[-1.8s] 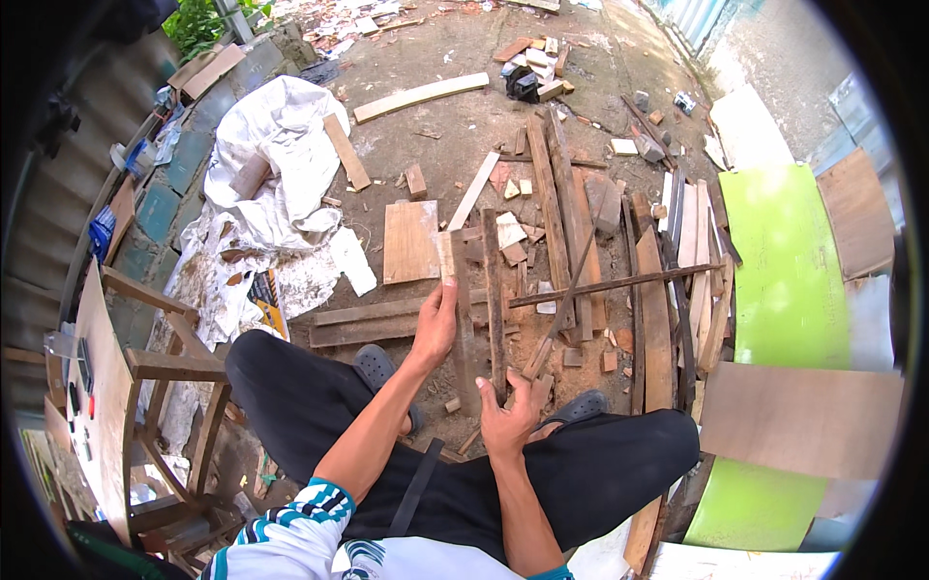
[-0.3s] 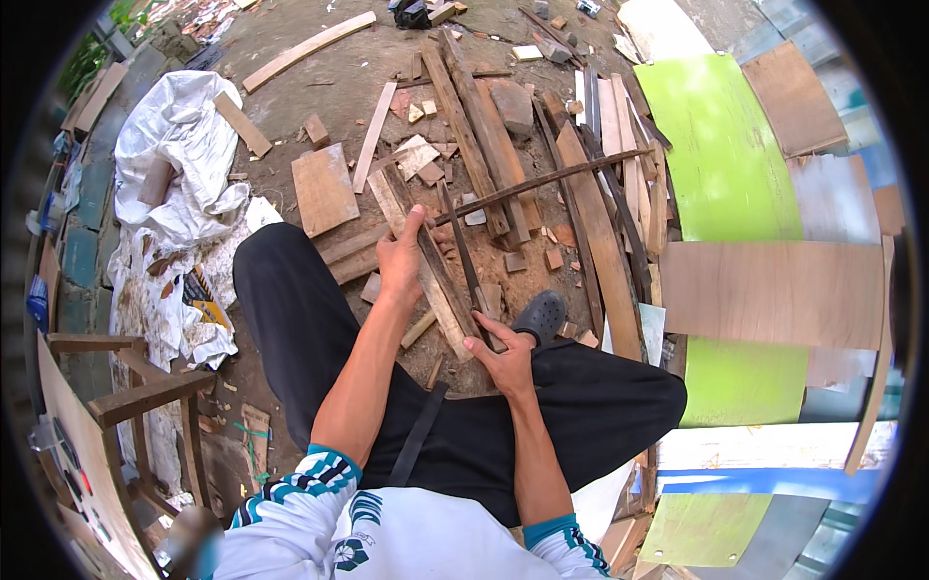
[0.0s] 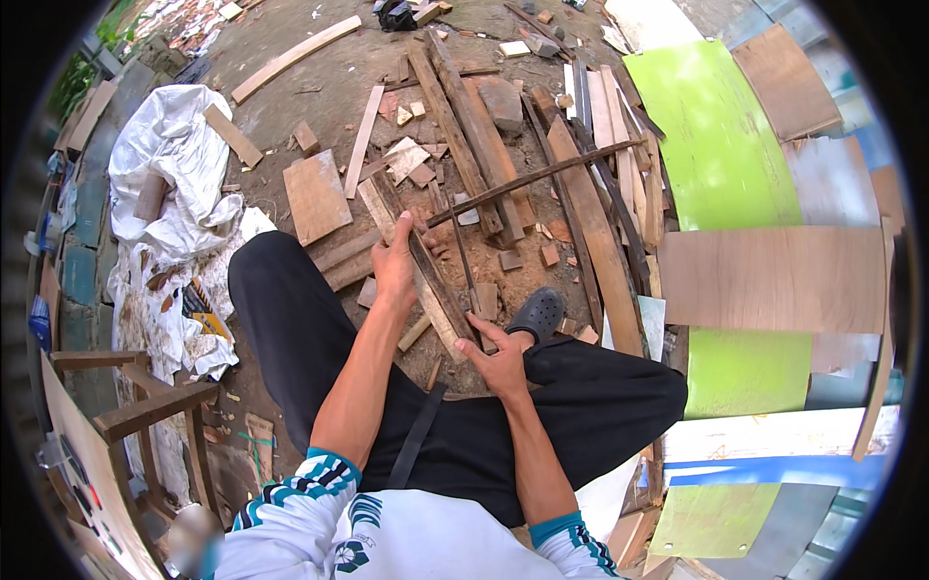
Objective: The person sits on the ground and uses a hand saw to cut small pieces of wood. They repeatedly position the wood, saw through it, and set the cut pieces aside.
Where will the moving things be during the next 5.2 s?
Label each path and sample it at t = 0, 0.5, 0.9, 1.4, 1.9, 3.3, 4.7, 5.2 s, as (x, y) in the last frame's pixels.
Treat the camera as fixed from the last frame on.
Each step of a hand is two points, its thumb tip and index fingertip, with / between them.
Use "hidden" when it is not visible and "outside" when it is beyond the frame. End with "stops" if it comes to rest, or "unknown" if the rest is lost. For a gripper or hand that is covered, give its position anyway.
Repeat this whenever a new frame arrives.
short pale wood batten: (411, 270) (404, 271) (370, 272) (329, 302) (372, 262) (411, 285) (404, 281) (404, 281)
short dark wood batten: (427, 262) (424, 262) (399, 266) (356, 299) (393, 256) (449, 286) stops
hand saw with wooden handle: (463, 261) (455, 257) (449, 254) (394, 269) (539, 258) (532, 265) (500, 260) (500, 260)
long wide orange-brown plank with dark underside: (604, 254) (604, 254) (604, 254) (604, 254) (604, 254) (604, 254) (612, 274) (614, 273)
left hand: (408, 212)/(415, 227) (395, 217)/(412, 232) (345, 228)/(370, 237) (313, 260)/(321, 270) (380, 219)/(378, 233) (446, 309)/(420, 288) (417, 316)/(397, 307) (415, 321)/(395, 310)
right hand: (456, 344)/(469, 315) (449, 339)/(463, 310) (424, 339)/(435, 307) (398, 355)/(402, 323) (537, 321)/(545, 303) (507, 333)/(523, 298) (590, 302)/(604, 291) (599, 285)/(610, 288)

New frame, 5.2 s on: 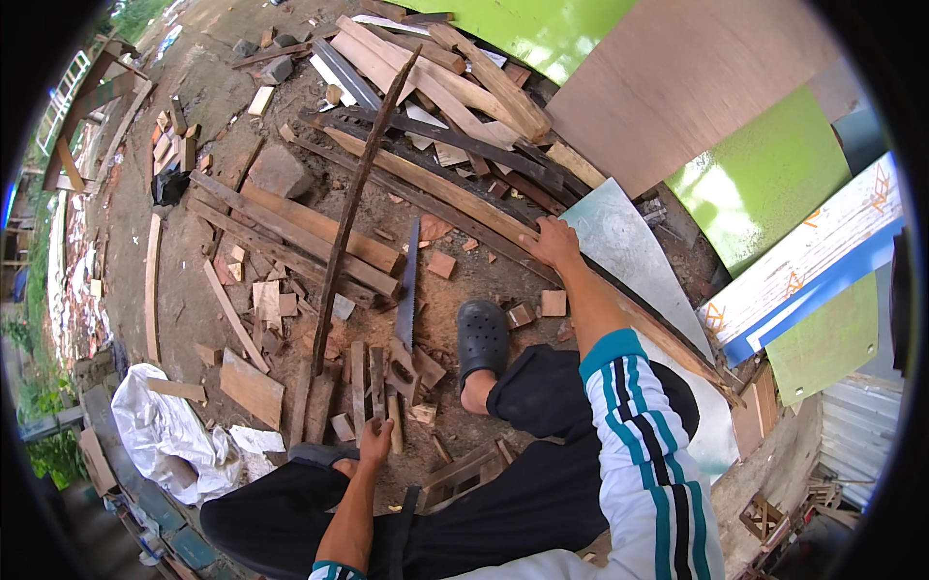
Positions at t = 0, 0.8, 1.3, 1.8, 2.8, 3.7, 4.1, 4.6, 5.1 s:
medium-length dark brown wood batten: (552, 171) (552, 171) (572, 184) (571, 180) (436, 161) (245, 333) (297, 339) (301, 289) (295, 363)
long wide orange-brown plank with dark underside: (515, 232) (490, 243) stops
left hand: (392, 420)/(377, 416) (393, 413)/(380, 411) (394, 407)/(381, 404) (388, 417)/(375, 415) (350, 380)/(348, 365) (337, 420)/(348, 421) (345, 393)/(367, 396) (381, 412)/(368, 411) (386, 412)/(369, 410)
right hand: (525, 238)/(542, 224) (576, 221)/(567, 214) (607, 245)/(609, 238) (597, 225)/(601, 219) (466, 128)/(447, 134) (298, 386)/(289, 335) (323, 340)/(325, 301) (352, 297)/(356, 273) (357, 320)/(320, 313)

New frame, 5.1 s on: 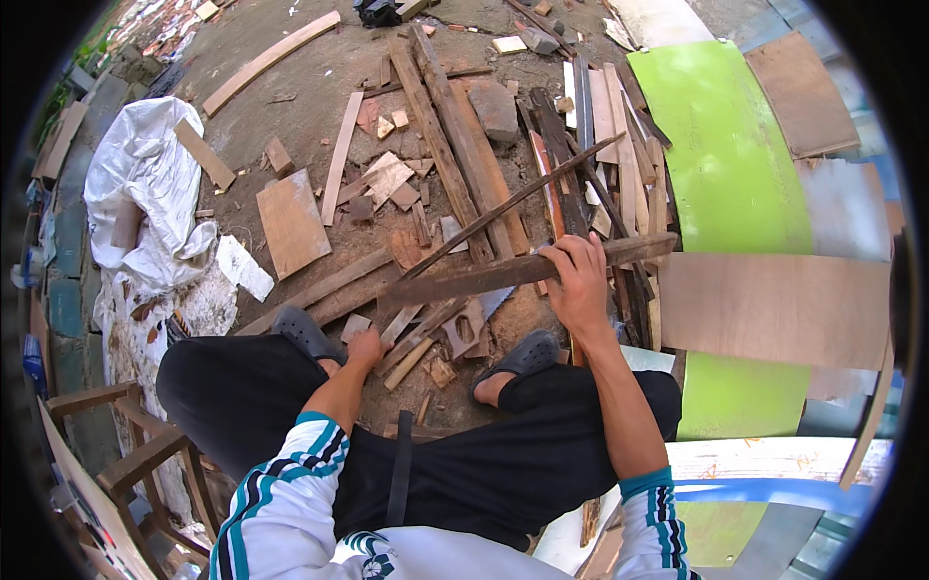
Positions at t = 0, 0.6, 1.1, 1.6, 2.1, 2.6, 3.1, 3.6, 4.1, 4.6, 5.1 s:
short pale wood batten: (405, 316) (411, 312) (421, 305) (462, 333) (477, 307) (509, 301) (535, 344) (532, 350) (507, 297) (488, 286) (489, 284)
medium-length dark brown wood batten: (530, 268) (509, 263) (509, 279) (511, 303) (504, 297) (569, 263) (636, 304) (636, 317) (577, 272) (555, 270) (555, 269)
left hand: (393, 344)/(374, 331) (391, 336)/(381, 346) (406, 323)/(406, 327) (457, 369)/(448, 355) (468, 393)/(449, 353) (473, 385)/(443, 332) (468, 382)/(452, 341) (462, 378)/(451, 336) (439, 306)/(459, 331) (376, 283)/(401, 303) (376, 285)/(404, 305)
right hand: (552, 278)/(548, 251) (549, 246)/(534, 224) (530, 264)/(506, 247) (538, 273)/(515, 255) (526, 265)/(540, 242) (550, 285)/(535, 257) (569, 362)/(563, 302) (557, 375)/(558, 316) (576, 257)/(567, 239) (560, 249)/(553, 235) (551, 255)/(550, 237)

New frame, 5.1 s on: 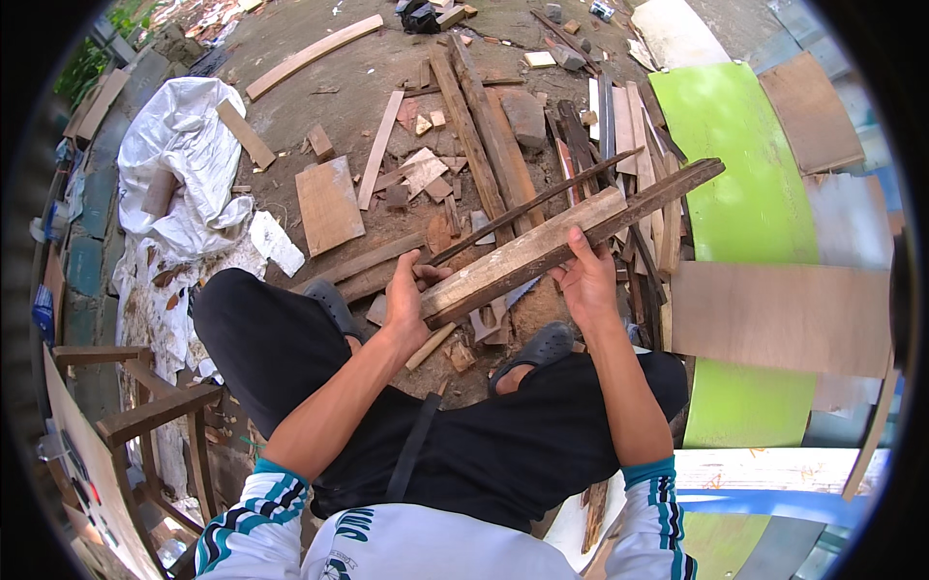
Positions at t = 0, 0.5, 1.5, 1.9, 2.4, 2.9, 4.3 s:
short pale wood batten: (523, 251) (539, 273) (526, 274) (532, 273) (506, 273) (479, 307) (385, 252)
hand saw with wooden handle: (514, 294) (514, 294) (514, 294) (514, 294) (514, 294) (514, 294) (557, 257)
medium-length dark brown wood batten: (581, 244) (630, 242) (610, 234) (607, 235) (560, 228) (542, 241) (421, 190)
left hand: (417, 251)/(440, 272) (473, 275)/(460, 301) (472, 297)/(448, 282) (483, 296)/(468, 278) (519, 308)/(507, 281) (520, 301)/(513, 296) (413, 229)/(425, 226)
right hand: (578, 228)/(576, 218) (560, 283)/(560, 246) (584, 260)/(599, 221) (585, 254)/(593, 223) (537, 263)/(538, 241) (564, 246)/(572, 214) (559, 285)/(574, 263)

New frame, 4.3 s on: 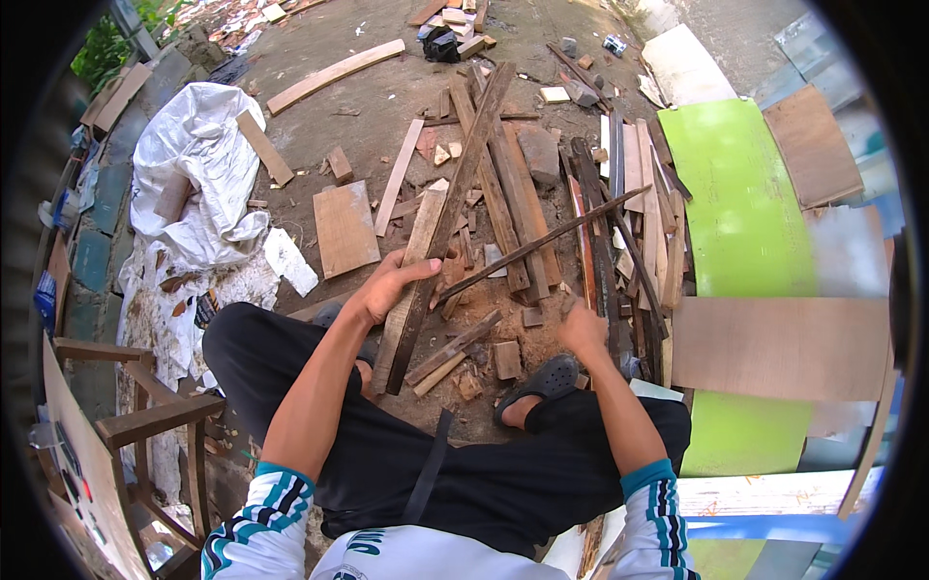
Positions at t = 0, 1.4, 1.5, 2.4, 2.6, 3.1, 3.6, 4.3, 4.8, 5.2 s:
short pale wood batten: (409, 283) (414, 308) (414, 309) (427, 322) (427, 322) (427, 323) (427, 325) (418, 323) (421, 320) (439, 319)
hand saw with wooden handle: (569, 294) (499, 277) (500, 273) (510, 254) (509, 253) (507, 254) (509, 259) (497, 246) (528, 228) (654, 249)
medium-length dark brown wood batten: (447, 225) (475, 253) (475, 254) (483, 277) (483, 277) (480, 278) (486, 277) (470, 276) (475, 269) (506, 265)
left hand: (439, 263)/(447, 260) (452, 303)/(449, 303) (451, 304)/(449, 303) (471, 307)/(464, 311) (472, 305)/(467, 310) (472, 300)/(466, 315) (472, 302)/(464, 321) (458, 300)/(454, 312) (466, 289)/(467, 311) (482, 304)/(482, 304)
right hand: (567, 320)/(582, 299) (594, 374)/(588, 341) (595, 371)/(590, 338) (608, 333)/(599, 313) (609, 336)/(602, 317) (610, 339)/(603, 320) (613, 344)/(607, 324) (594, 331)/(588, 314) (633, 316)/(621, 296) (656, 275)/(636, 268)

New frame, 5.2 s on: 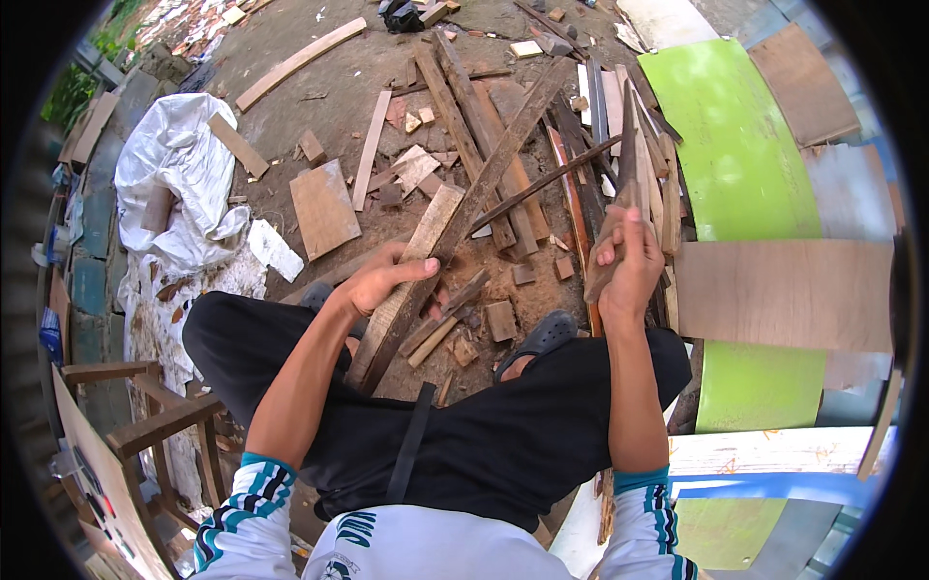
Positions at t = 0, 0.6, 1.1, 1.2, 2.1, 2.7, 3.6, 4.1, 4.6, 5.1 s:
short pale wood batten: (405, 284) (416, 229) (425, 174) stops
hand saw with wooden handle: (627, 181) (571, 160) (564, 159) (565, 157) (679, 109) (424, 197) (430, 197) (434, 196) (451, 192) (631, 192)
medium-length dark brown wood batten: (464, 217) (541, 227) (547, 212) (546, 210) (445, 173) (409, 170) (393, 166) (396, 159) (409, 167) (408, 199)
left hand: (439, 261)/(449, 263) (468, 205)/(449, 211) (543, 214)/(527, 224) (545, 221)/(530, 234) (438, 180)/(423, 174) (400, 171)/(408, 194) (388, 159)/(393, 191) (390, 149)/(395, 184) (404, 168)/(402, 196) (418, 206)/(407, 183)
right hand: (634, 210)/(612, 205) (574, 197)/(573, 214) (583, 188)/(574, 213) (582, 187)/(573, 214) (631, 247)/(662, 205) (522, 309)/(520, 277) (518, 299)/(514, 263) (518, 292)/(513, 254) (533, 277)/(530, 242) (654, 238)/(646, 223)

